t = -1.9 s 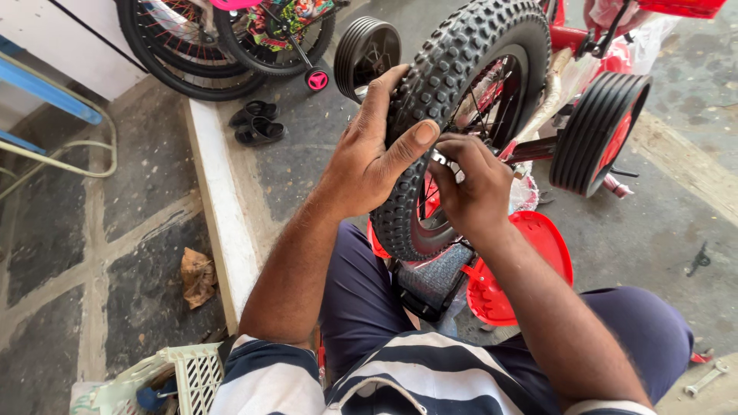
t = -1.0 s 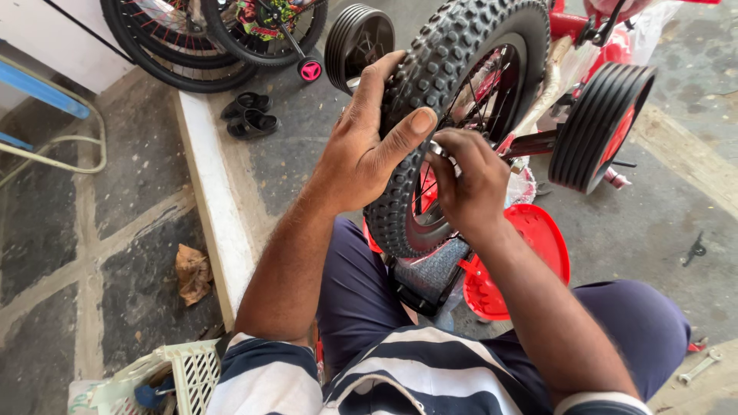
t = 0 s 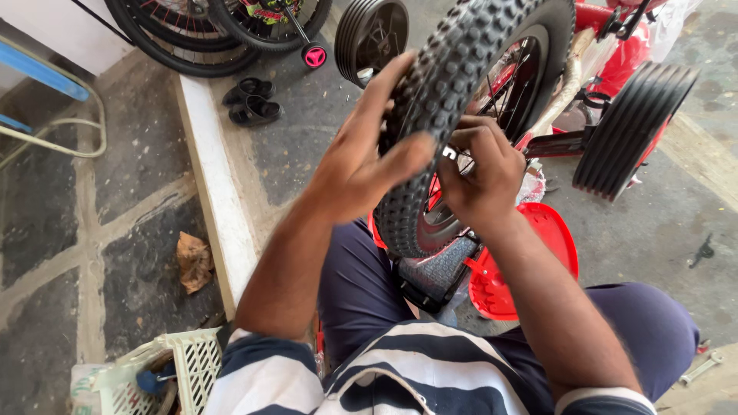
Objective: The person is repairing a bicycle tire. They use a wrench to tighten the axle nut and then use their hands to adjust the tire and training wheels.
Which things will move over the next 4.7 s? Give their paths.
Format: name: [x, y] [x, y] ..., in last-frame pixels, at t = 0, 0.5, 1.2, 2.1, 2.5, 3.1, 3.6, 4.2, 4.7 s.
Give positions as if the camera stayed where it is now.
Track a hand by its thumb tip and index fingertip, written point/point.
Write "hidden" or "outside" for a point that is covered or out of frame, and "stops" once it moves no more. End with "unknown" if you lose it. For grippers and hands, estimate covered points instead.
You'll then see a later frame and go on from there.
red child's bicycle with knobby black tire: [475, 104] [473, 107] [474, 111] [470, 108] [469, 105] [463, 115] [462, 115] [486, 106] [475, 103]
left hand: [417, 154]/[396, 68] [422, 188]/[382, 100] [418, 183]/[379, 98] [421, 168]/[382, 90] [420, 171]/[382, 91] [415, 158]/[391, 87] [414, 230]/[377, 156] [434, 164]/[411, 99] [430, 154]/[414, 90]
right hand: [441, 150]/[451, 140] [449, 159]/[446, 141] [436, 146]/[427, 151] [428, 152]/[447, 147] [442, 166]/[437, 133] [431, 171]/[452, 128] [448, 170]/[465, 159] [443, 157]/[439, 133] [434, 159]/[432, 129]

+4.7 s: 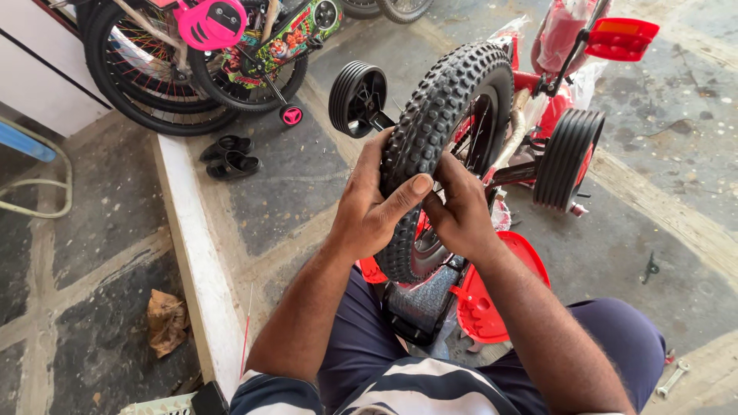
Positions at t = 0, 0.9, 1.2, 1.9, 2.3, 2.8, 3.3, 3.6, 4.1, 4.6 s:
small silver spoke wrench: [443, 189] [440, 185] [438, 187] [436, 175] [446, 177] [447, 179] [448, 182] [446, 179] [443, 174] [448, 171]
left hand: [424, 180]/[406, 131] [407, 180]/[416, 167] [409, 166]/[419, 143] [397, 154]/[407, 142] [400, 174]/[421, 178] [417, 183]/[428, 171] [399, 175]/[421, 179] [418, 177]/[431, 174] [378, 149]/[424, 159] [401, 162]/[423, 165]
right hand: [423, 188]/[420, 162] [426, 175]/[430, 158] [424, 190]/[429, 157] [418, 168]/[420, 148] [421, 171]/[426, 150] [426, 183]/[416, 156] [430, 178]/[428, 158] [425, 190]/[415, 164] [417, 174]/[419, 149] [428, 168]/[429, 141]

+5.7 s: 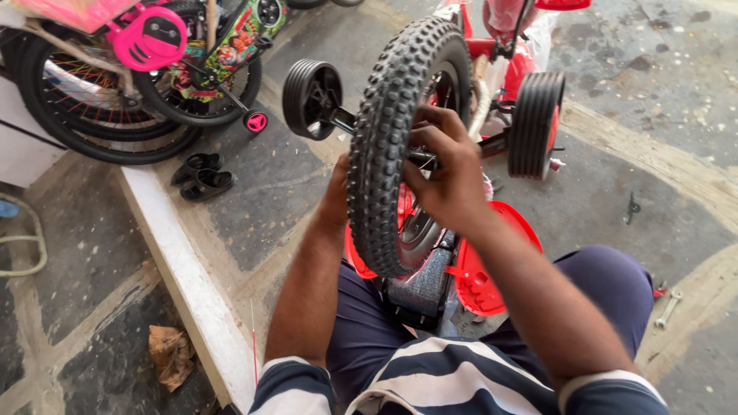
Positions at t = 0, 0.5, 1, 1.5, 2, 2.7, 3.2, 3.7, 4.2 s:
small silver spoke wrench: [422, 163] [423, 179] hidden hidden hidden [427, 162] [424, 167] [421, 172] [416, 177]
left hand: [371, 157]/[389, 157] [386, 146]/[404, 138] [384, 160]/[399, 146] [397, 165]/[409, 146] [324, 149]/[401, 137] [390, 168]/[404, 163] [389, 155]/[407, 150] [375, 237]/[362, 175] [392, 225]/[363, 174]
right hand: [402, 159]/[405, 138] [411, 181]/[403, 158] [408, 163]/[414, 148] [405, 171]/[396, 136] [398, 178]/[388, 142] [408, 164]/[403, 137] [403, 169]/[387, 140] [412, 168]/[433, 172] [416, 195]/[422, 175]

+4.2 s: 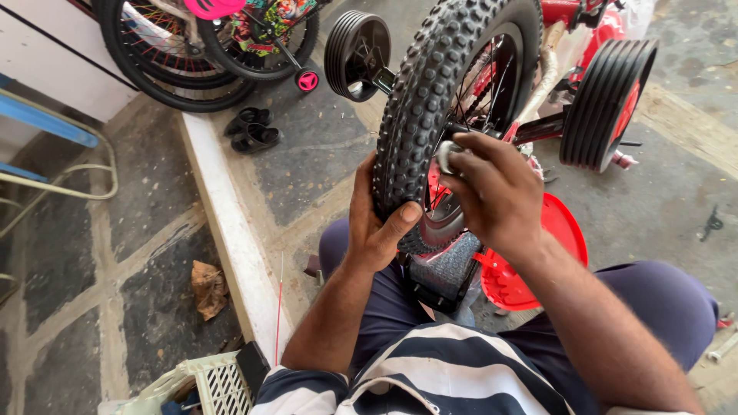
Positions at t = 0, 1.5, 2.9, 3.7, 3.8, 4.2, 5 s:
red child's bicycle with knobby black tire: [464, 115] [465, 104] [452, 100] [448, 102] [445, 103] [452, 108] [459, 110]
left hand: [414, 206]/[391, 147] [410, 208]/[379, 143] [406, 205]/[382, 141] [403, 201]/[377, 135] [402, 200]/[376, 134] [405, 201]/[377, 133] [411, 199]/[381, 130]
right hand: [445, 177]/[455, 155] [430, 156]/[439, 149] [430, 172]/[432, 141] [430, 172]/[422, 135] [428, 171]/[422, 139] [439, 166]/[443, 156] [443, 158]/[453, 139]

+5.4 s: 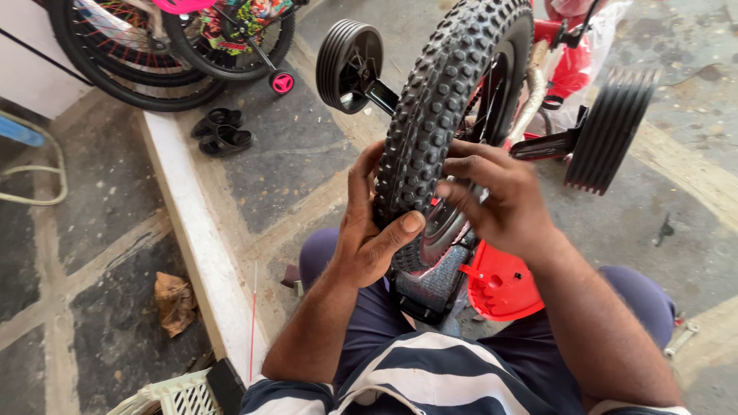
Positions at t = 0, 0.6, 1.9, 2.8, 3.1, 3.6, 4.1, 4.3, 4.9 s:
left hand: [416, 214]/[384, 141] [417, 215]/[385, 143] [417, 209]/[388, 139] [411, 212]/[385, 138] [411, 214]/[384, 138] [414, 213]/[386, 139] [412, 215]/[387, 140] [412, 214]/[387, 139] [423, 252]/[388, 167]
right hand: [439, 187]/[444, 164] [438, 171]/[446, 157] [442, 157]/[451, 159] [440, 189]/[424, 143] [438, 179]/[424, 147] [431, 169]/[447, 169] [437, 180]/[429, 152] [434, 184]/[420, 155] [451, 180]/[466, 163]

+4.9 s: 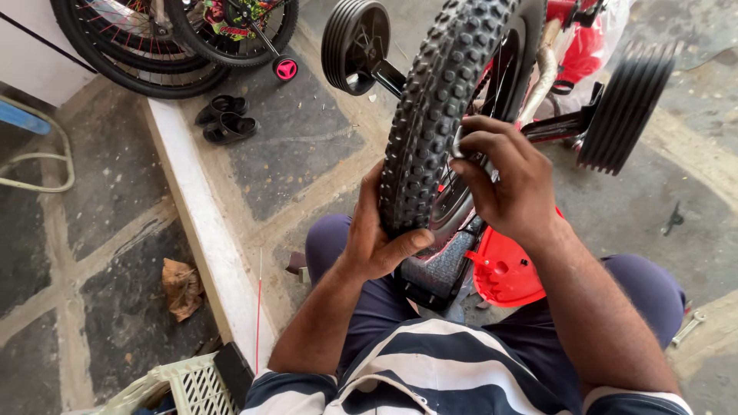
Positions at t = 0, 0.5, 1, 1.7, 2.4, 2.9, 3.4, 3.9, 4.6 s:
red child's bicycle with knobby black tire: [467, 115] [481, 100] [478, 101] [476, 114] [472, 108] [466, 106] stops
left hand: [428, 236]/[392, 154] [449, 157]/[420, 91] [417, 114]/[423, 75] [431, 136]/[443, 107] [442, 149]/[457, 139] [377, 140]/[437, 150] [440, 147]/[445, 126] [452, 150]/[452, 125] [439, 149]/[452, 136]
right hand: [454, 167]/[469, 149] [448, 157]/[448, 137] [458, 132]/[469, 128] [447, 131]/[465, 113] [450, 157]/[447, 121] [436, 154]/[434, 119] [441, 135]/[445, 108] [450, 146]/[438, 126] [451, 150]/[443, 132]

